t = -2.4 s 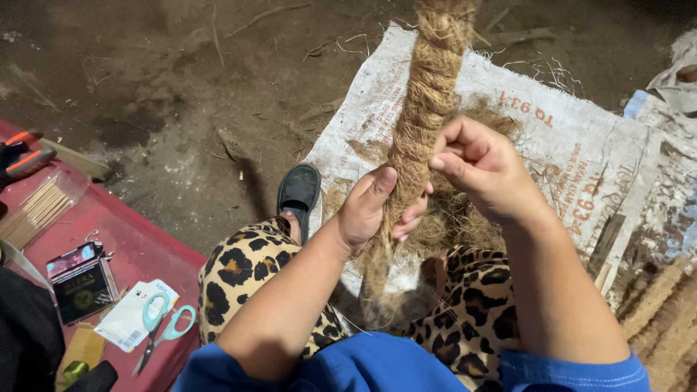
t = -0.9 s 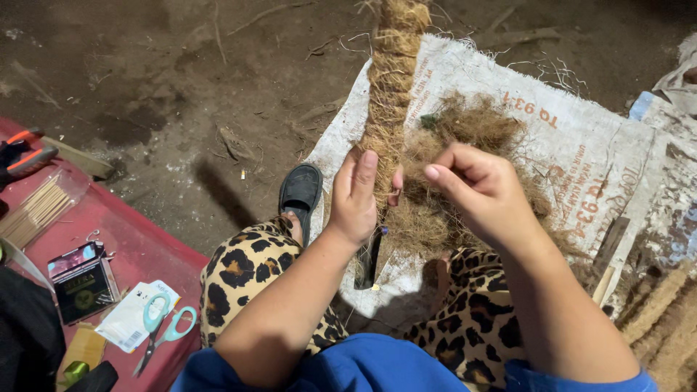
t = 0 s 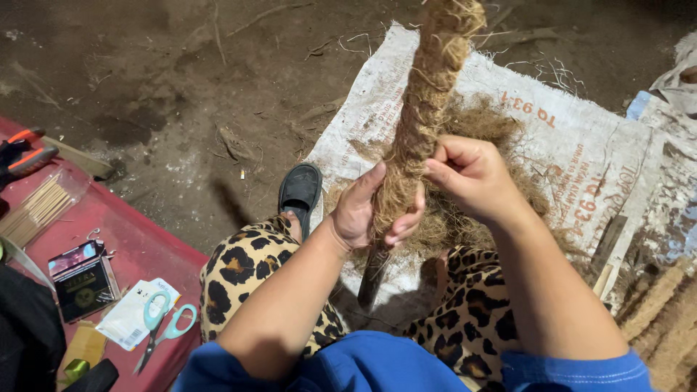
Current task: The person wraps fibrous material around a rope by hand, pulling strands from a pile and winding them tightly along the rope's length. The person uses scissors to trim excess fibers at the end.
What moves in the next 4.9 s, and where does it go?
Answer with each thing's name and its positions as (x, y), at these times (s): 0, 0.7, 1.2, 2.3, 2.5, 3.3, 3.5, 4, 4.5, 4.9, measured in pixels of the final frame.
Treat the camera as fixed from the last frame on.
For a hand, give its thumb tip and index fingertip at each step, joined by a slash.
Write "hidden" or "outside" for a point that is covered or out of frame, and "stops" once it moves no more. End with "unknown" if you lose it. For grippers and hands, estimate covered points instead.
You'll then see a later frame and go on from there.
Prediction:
fiber-wrapped wooden stick: (414, 142) (419, 149) (422, 150) (413, 134) (411, 132) (425, 156) (427, 156) (431, 132) (397, 130) (400, 138)
left hand: (380, 160)/(418, 203) (391, 174)/(407, 238) (384, 151)/(431, 195) (405, 165)/(410, 156) (400, 163)/(411, 148) (416, 229)/(417, 226) (406, 234)/(422, 232) (415, 173)/(434, 163) (384, 163)/(408, 172) (380, 164)/(413, 183)
right hand: (426, 165)/(441, 176) (419, 182)/(397, 169) (432, 169)/(422, 165) (435, 169)/(461, 193) (434, 173)/(460, 197) (425, 202)/(412, 171) (414, 203)/(442, 194) (417, 157)/(440, 159) (440, 174)/(452, 192) (433, 163)/(457, 185)

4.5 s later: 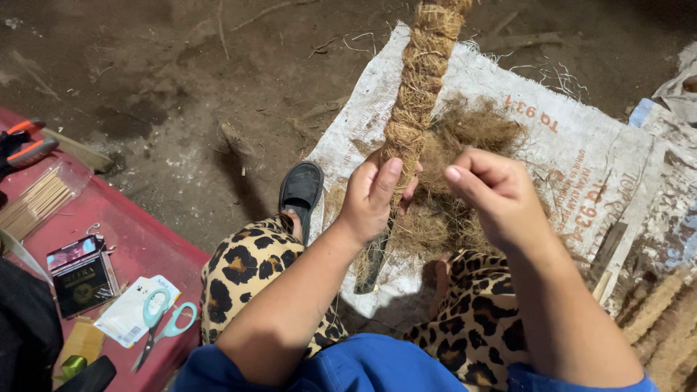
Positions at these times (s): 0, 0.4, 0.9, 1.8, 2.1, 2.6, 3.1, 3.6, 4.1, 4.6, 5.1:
fiber-wrapped wooden stick: (408, 128) (412, 137) (427, 153) (440, 128) (425, 130) (411, 129) (418, 148) (436, 151) (436, 130) (405, 130) (410, 137)
left hand: (395, 161)/(417, 171) (391, 163)/(423, 183) (394, 179)/(409, 229) (422, 168)/(435, 155) (409, 163)/(422, 166) (397, 159)/(413, 150) (399, 162)/(424, 199) (413, 172)/(442, 226) (426, 181)/(431, 189) (401, 164)/(414, 176) (403, 175)/(420, 191)
right hand: (451, 175)/(462, 193) (443, 164)/(467, 186) (435, 188)/(431, 170) (431, 162)/(438, 151) (440, 168)/(449, 176) (447, 164)/(481, 193) (431, 166)/(438, 171) (440, 186)/(447, 188) (430, 163)/(447, 156) (437, 186)/(460, 208) (433, 166)/(453, 185)

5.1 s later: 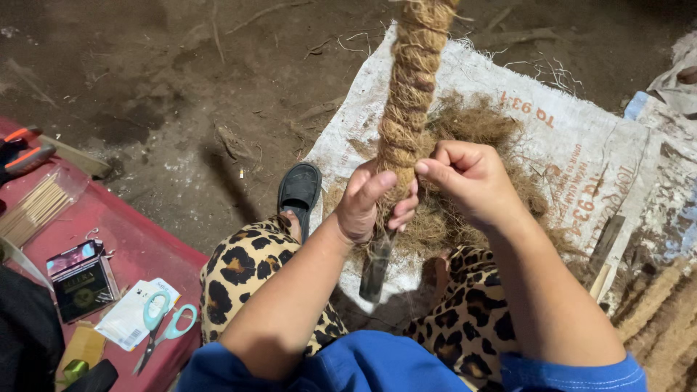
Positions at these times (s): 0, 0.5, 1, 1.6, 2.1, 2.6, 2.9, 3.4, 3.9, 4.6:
fiber-wrapped wooden stick: (400, 136) (436, 156) (428, 128) (398, 128) (392, 126) (418, 148) (432, 152) (414, 128) (395, 130) (427, 146)
left hand: (393, 174)/(411, 189) (409, 249)/(398, 245) (427, 192)/(436, 177) (390, 171)/(405, 158) (389, 164)/(400, 161) (397, 189)/(409, 219) (392, 202)/(405, 241) (411, 177)/(424, 168) (388, 174)/(401, 173) (399, 194)/(423, 216)
right hand: (424, 164)/(444, 183) (426, 217)/(429, 209) (417, 165)/(441, 168) (421, 173)/(432, 176) (429, 163)/(463, 189) (428, 187)/(429, 177) (428, 205)/(412, 196) (413, 162)/(413, 148) (420, 180)/(438, 199) (432, 184)/(453, 176)

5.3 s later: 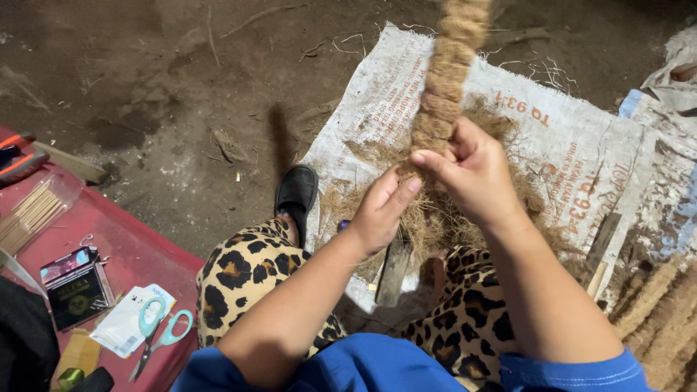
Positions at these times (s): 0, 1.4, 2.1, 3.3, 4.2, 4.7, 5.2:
fiber-wrapped wooden stick: (431, 136) (420, 141) (439, 156) (392, 126) (426, 137) (395, 128) (373, 137)
purple thread spool: (343, 225) hidden hidden hidden hidden (371, 227) (369, 230)
left hand: (414, 183)/(427, 164) (392, 187)/(417, 161) (407, 247)/(413, 224) (379, 160)/(397, 146) (387, 174)/(411, 230) (406, 162)/(395, 146) (385, 149)/(389, 145)
right hand: (419, 156)/(428, 143) (435, 170)/(440, 173) (439, 199)/(425, 175) (423, 164)/(439, 183) (415, 193)/(448, 179) (393, 177)/(402, 170) (411, 178)/(415, 163)

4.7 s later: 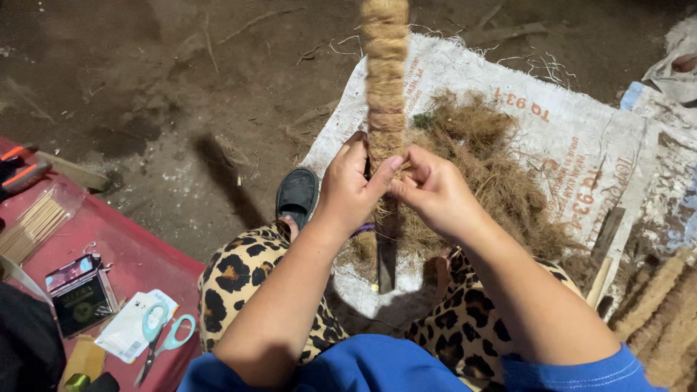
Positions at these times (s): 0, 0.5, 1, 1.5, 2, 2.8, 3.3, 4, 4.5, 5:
fiber-wrapped wooden stick: (386, 131) (363, 140) (364, 144) (372, 145) (370, 145) (303, 143) (298, 135) (305, 127) (328, 132) (346, 136)
purple thread spool: (364, 229) (362, 232) (365, 227) (359, 230) (352, 232) (369, 218) (362, 190) (366, 186) (340, 232) (333, 234)
tuft of coconut fiber: hidden hidden hidden hidden hidden hidden hidden (391, 207) (434, 183) (477, 174)
left hand: (396, 164)/(386, 148) (376, 152)/(380, 147) (381, 156)/(376, 144) (396, 177)/(380, 131) (393, 189)/(378, 154) (323, 160)/(311, 113) (325, 147)/(306, 106) (329, 148)/(309, 95) (350, 138)/(333, 103) (369, 136)/(348, 100)
right hand: (385, 179)/(393, 171) (402, 180)/(405, 164) (401, 181)/(409, 183) (405, 176)/(412, 178) (399, 186)/(405, 183) (413, 147)/(415, 147) (408, 208)/(401, 199) (401, 215)/(397, 200) (443, 185)/(443, 189) (511, 175)/(508, 166)

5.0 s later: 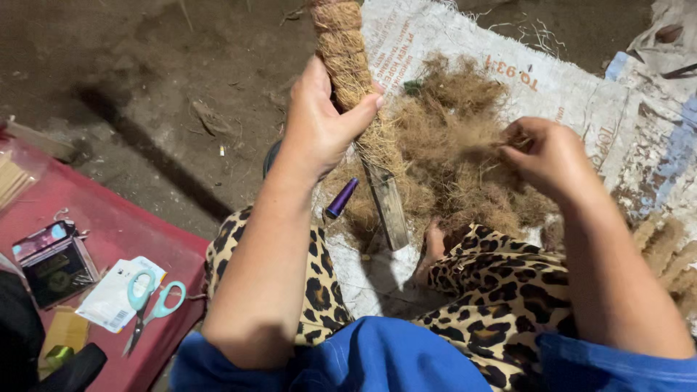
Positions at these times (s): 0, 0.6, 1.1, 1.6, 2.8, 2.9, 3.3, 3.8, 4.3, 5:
fiber-wrapped wooden stick: (355, 96) (376, 87) (370, 73) (370, 62) (398, 67) (401, 65) (403, 64) (394, 67) (393, 65) (378, 71)
purple thread spool: (341, 198) (352, 194) (358, 191) (367, 186) (374, 188) (372, 191) (365, 201) hidden hidden hidden
tuft of coconut fiber: (479, 142) (423, 119) (411, 122) (405, 114) hidden hidden hidden hidden hidden hidden
left hand: (379, 96)/(359, 56) (401, 101)/(385, 68) (399, 88)/(381, 65) (399, 79)/(380, 56) (387, 73)/(347, 39) (406, 107)/(377, 77) (433, 141)/(397, 96) (408, 100)/(409, 80) (391, 93)/(408, 77) (419, 107)/(404, 86)
right hand: (513, 142)/(510, 133) (419, 136)/(429, 124) (398, 141)/(423, 108) (391, 130)/(419, 90) (398, 123)/(408, 93) (400, 121)/(412, 89) (398, 112)/(415, 80) (391, 106)/(407, 83) (408, 123)/(407, 91) (411, 124)/(405, 120)

